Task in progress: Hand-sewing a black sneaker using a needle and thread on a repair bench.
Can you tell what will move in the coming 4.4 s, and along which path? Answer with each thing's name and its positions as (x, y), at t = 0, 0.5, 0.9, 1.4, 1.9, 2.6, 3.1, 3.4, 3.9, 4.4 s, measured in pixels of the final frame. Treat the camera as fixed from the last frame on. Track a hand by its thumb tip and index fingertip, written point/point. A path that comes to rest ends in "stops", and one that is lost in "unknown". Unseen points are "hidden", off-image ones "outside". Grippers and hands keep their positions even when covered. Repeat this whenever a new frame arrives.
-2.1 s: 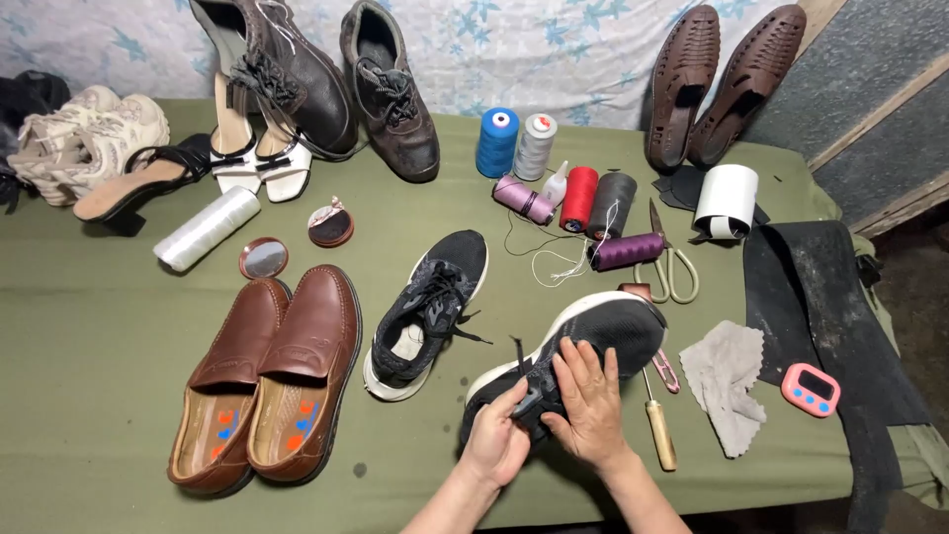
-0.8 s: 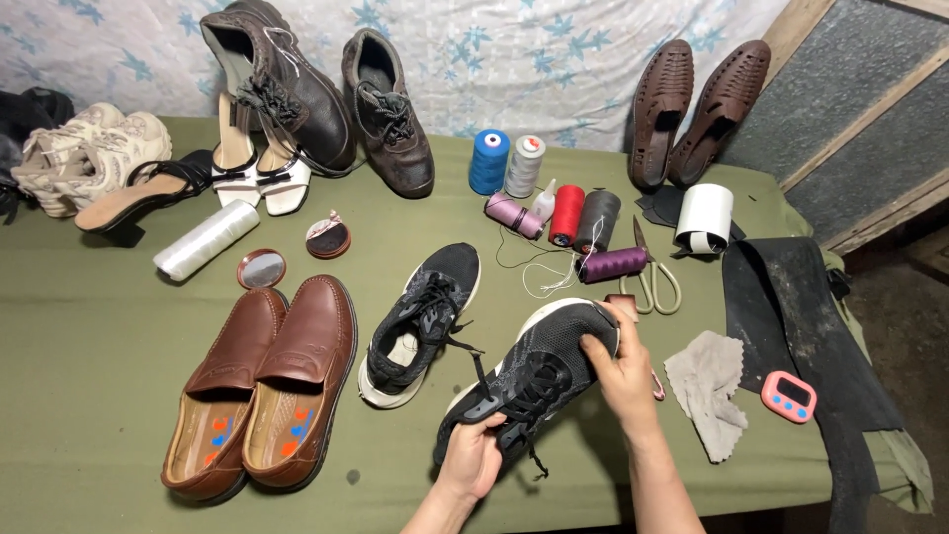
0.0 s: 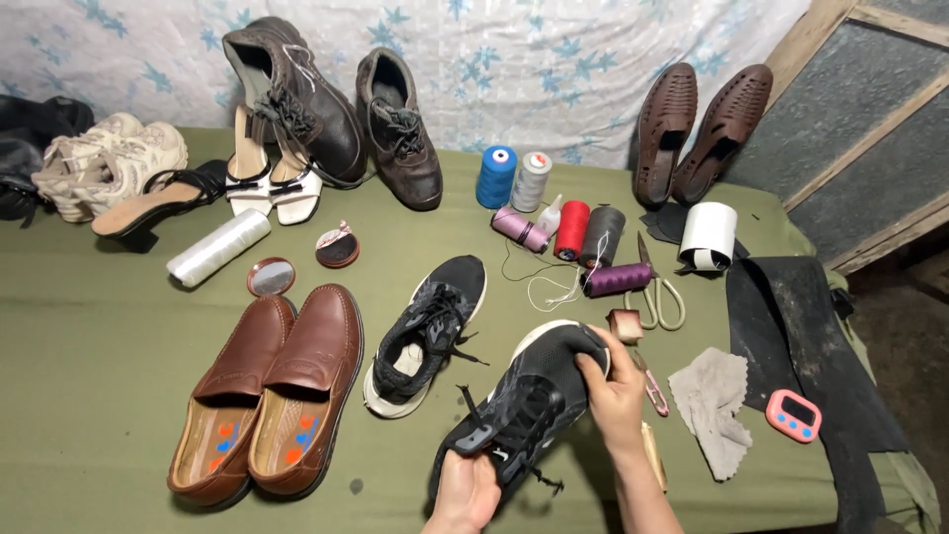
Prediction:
black sneaker with white sole: (522, 409) (528, 399) (529, 384) (542, 382) (553, 391) (516, 365) (516, 374) stops
left hand: (506, 430)/(507, 404) (524, 428)/(525, 406) (525, 427)/(525, 399) (536, 427)/(537, 398) (546, 435)/(548, 406) (485, 388)/(507, 376) (488, 386)/(524, 361) (484, 371)/(500, 405) (516, 473)/(461, 399) (540, 455)/(480, 411)
right hand: (582, 356)/(584, 330) (533, 429)/(515, 369) (552, 386)/(573, 334) (578, 346)/(579, 333) (592, 350)/(590, 336) (550, 411)/(541, 384) (551, 415)/(542, 400) (546, 419)/(545, 394) (502, 403)/(517, 352) (513, 381)/(510, 363)

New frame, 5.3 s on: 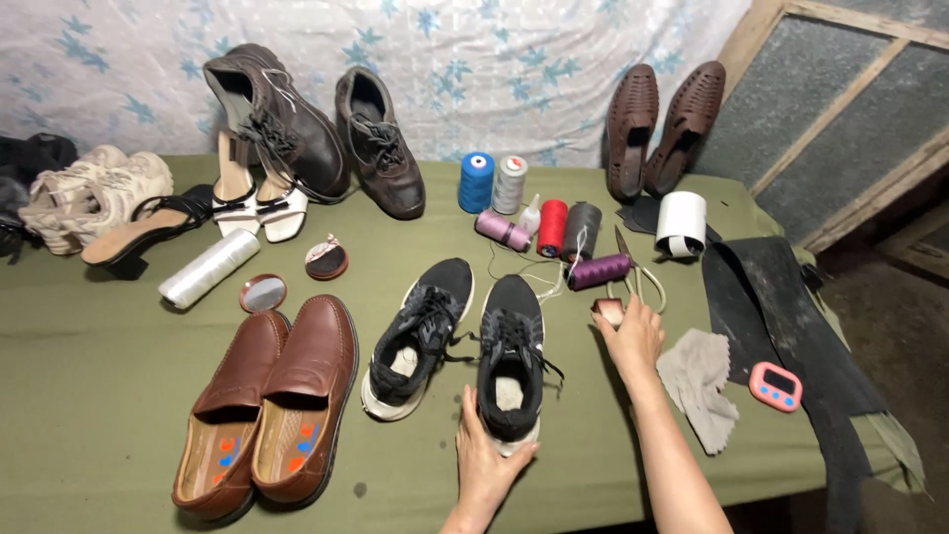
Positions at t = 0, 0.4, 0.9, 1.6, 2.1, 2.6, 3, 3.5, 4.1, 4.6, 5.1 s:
black sneaker with white sole: (510, 359) (508, 362) (481, 360) (503, 359) (510, 370) (514, 386) (491, 385) (522, 385) (536, 408) (541, 405) (545, 406)
small brown and cream wax block: (608, 310) (619, 324) (605, 336) (536, 374) (585, 308) (576, 335) (597, 310) (614, 304) (560, 343) (594, 309) (609, 307)
left hand: (535, 448)/(467, 389) (495, 418)/(465, 380) (466, 416)/(462, 400) (498, 423)/(460, 387) (497, 431)/(455, 384) (507, 460)/(451, 399) (472, 441)/(443, 416) (515, 447)/(465, 405) (530, 466)/(534, 452) (528, 469)/(531, 458) (547, 494)/(533, 461)
right hand: (596, 314)/(633, 296) (620, 324)/(630, 310) (596, 349)/(607, 321) (522, 392)/(523, 363) (570, 319)/(583, 295) (567, 348)/(575, 327) (581, 318)/(601, 300) (604, 314)/(619, 294) (550, 356)/(552, 334) (583, 317)/(598, 292) (604, 311)/(613, 297)

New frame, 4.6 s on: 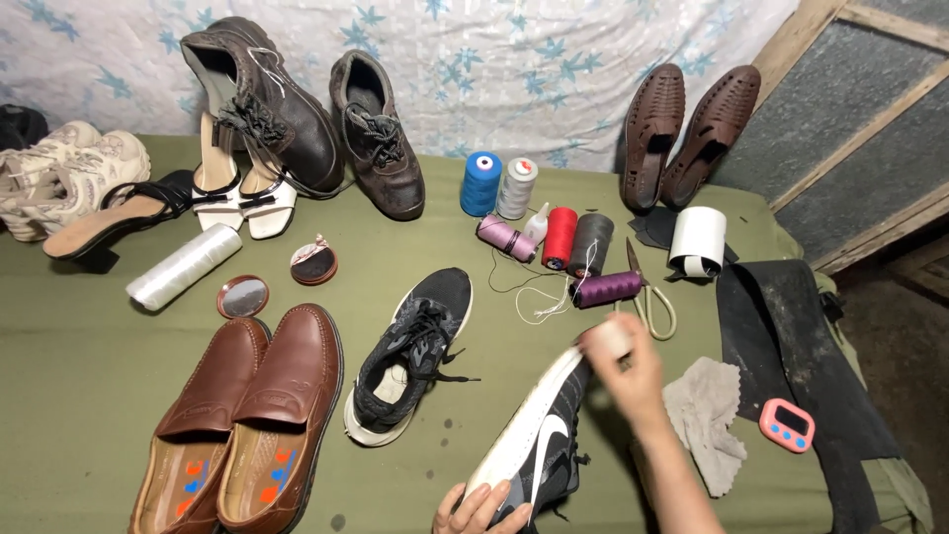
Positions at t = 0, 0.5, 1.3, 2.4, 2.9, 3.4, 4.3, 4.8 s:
black sneaker with white sole: (541, 442) (545, 442) (535, 389) (508, 399) (483, 420) (487, 403) (515, 387) (504, 395)
small brown and cream wax block: (605, 341) (619, 333) (612, 334) (570, 316) (519, 347) (518, 349) (555, 323) (514, 360)
left hand: (524, 513)/(528, 502) outside/(530, 505) (523, 389)/(521, 331) (506, 432)/(461, 387) (454, 468)/(441, 428) (467, 458)/(441, 431) (483, 453)/(485, 410) (485, 449)/(486, 410)
right hand: (592, 347)/(609, 319) (614, 336)/(623, 320) (607, 351)/(627, 304) (565, 328)/(575, 292) (517, 358)/(517, 326) (512, 365)/(520, 329) (552, 332)/(557, 309) (502, 372)/(505, 343)

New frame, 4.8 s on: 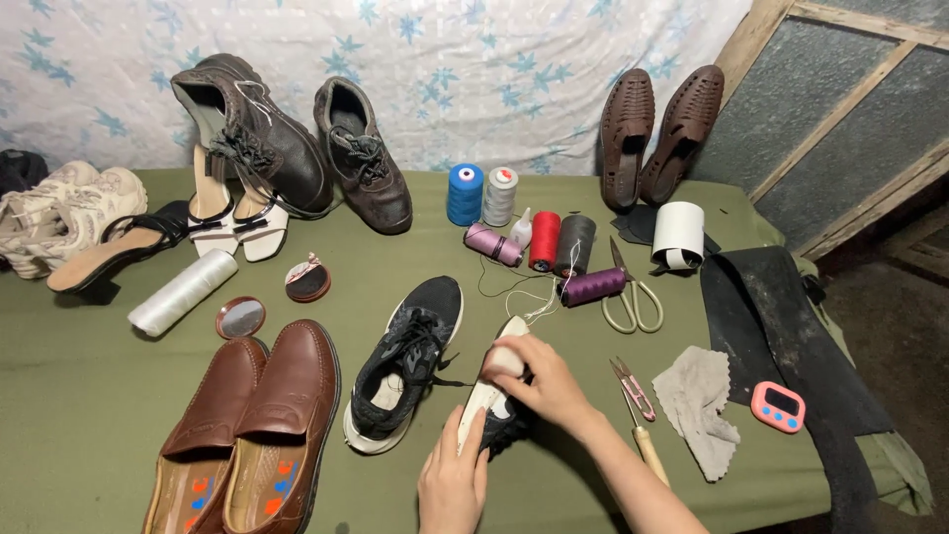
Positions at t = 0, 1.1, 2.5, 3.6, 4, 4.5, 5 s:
black sneaker with white sole: (498, 398) (510, 388) (512, 388) (519, 386) (521, 374) (510, 402) (483, 389)
small brown and cream wax block: (504, 362) (530, 320) (551, 318) (566, 310) (566, 331) (553, 341) (577, 330)
left hand: (483, 451)/(481, 413) (481, 452)/(480, 413) (486, 458)/(486, 421) (463, 451)/(473, 428) (543, 421)/(488, 334) (524, 429)/(493, 361) (484, 420)/(456, 339)
right hand: (493, 375)/(495, 346) (526, 326)/(533, 302) (550, 327)/(555, 303) (568, 319)/(557, 295) (566, 351)/(580, 303) (551, 361)/(556, 314) (573, 343)/(602, 310)

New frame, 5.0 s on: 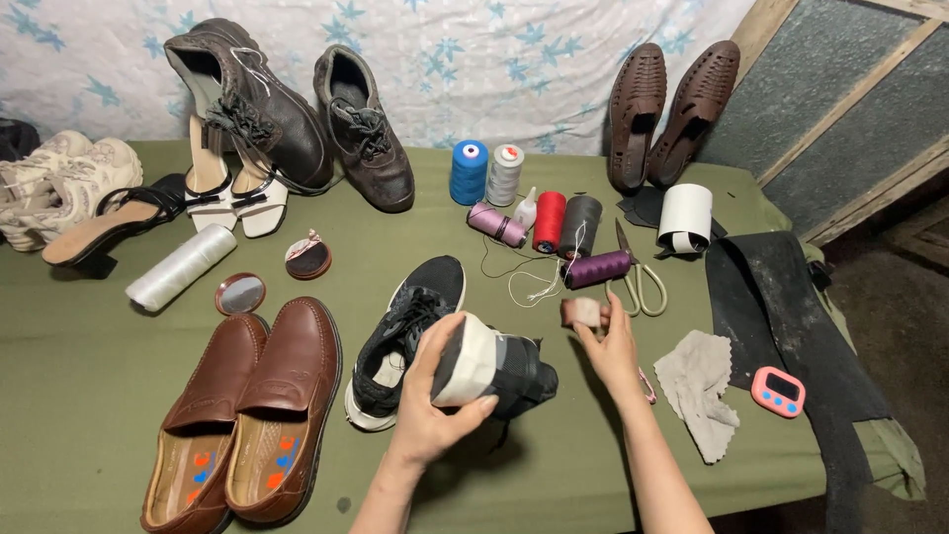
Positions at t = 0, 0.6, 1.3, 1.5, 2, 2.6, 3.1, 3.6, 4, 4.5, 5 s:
black sneaker with white sole: (489, 368) (466, 382) (510, 352) (512, 355) (502, 350) (476, 330) (466, 360) (477, 363) (481, 370) (481, 357) (482, 359)
left hand: (490, 398)/(463, 317) (461, 444)/(410, 387) (502, 388)/(494, 343) (502, 389)/(493, 343) (498, 403)/(465, 343) (476, 398)/(440, 343) (452, 409)/(479, 371) (462, 408)/(481, 364) (463, 410)/(489, 371) (458, 391)/(488, 368) (457, 393)/(493, 372)
right hand: (577, 326)/(607, 294) (514, 360)/(504, 334) (521, 368)/(524, 335) (536, 391)/(527, 387) (502, 406)/(517, 420) (513, 357)/(490, 344) (501, 393)/(489, 374) (543, 381)/(503, 362) (511, 410)/(493, 385) (510, 407)/(506, 411) (508, 405)/(489, 400)

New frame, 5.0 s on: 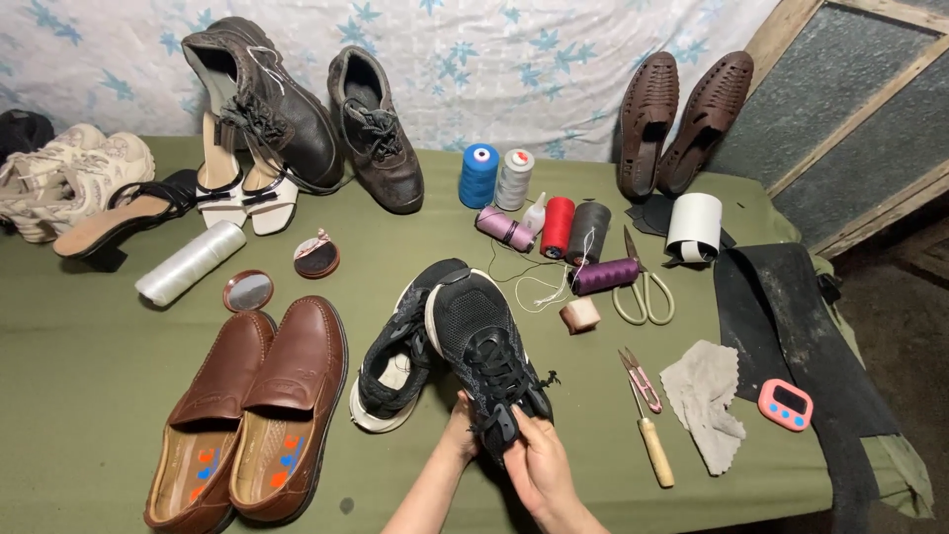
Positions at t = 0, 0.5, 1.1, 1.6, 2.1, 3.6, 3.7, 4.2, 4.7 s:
black sneaker with white sole: (486, 360) (490, 360) (523, 350) (521, 373) (514, 370) (520, 404) stops
left hand: (460, 394)/(496, 374) (466, 395)/(498, 370) (493, 390)/(495, 415) (482, 375)/(476, 368) (533, 405)/(510, 376) (562, 449)/(550, 401) (539, 487)/(544, 446) (493, 406)/(490, 394) (484, 411)/(490, 408)
right hand: (512, 407)/(493, 402) (528, 408)/(512, 388) (549, 389)/(532, 384) (568, 396)/(572, 359) (546, 395)/(543, 373) (542, 410)/(529, 374) (537, 412)/(531, 382) (542, 402)/(542, 400) (551, 400)/(554, 402)

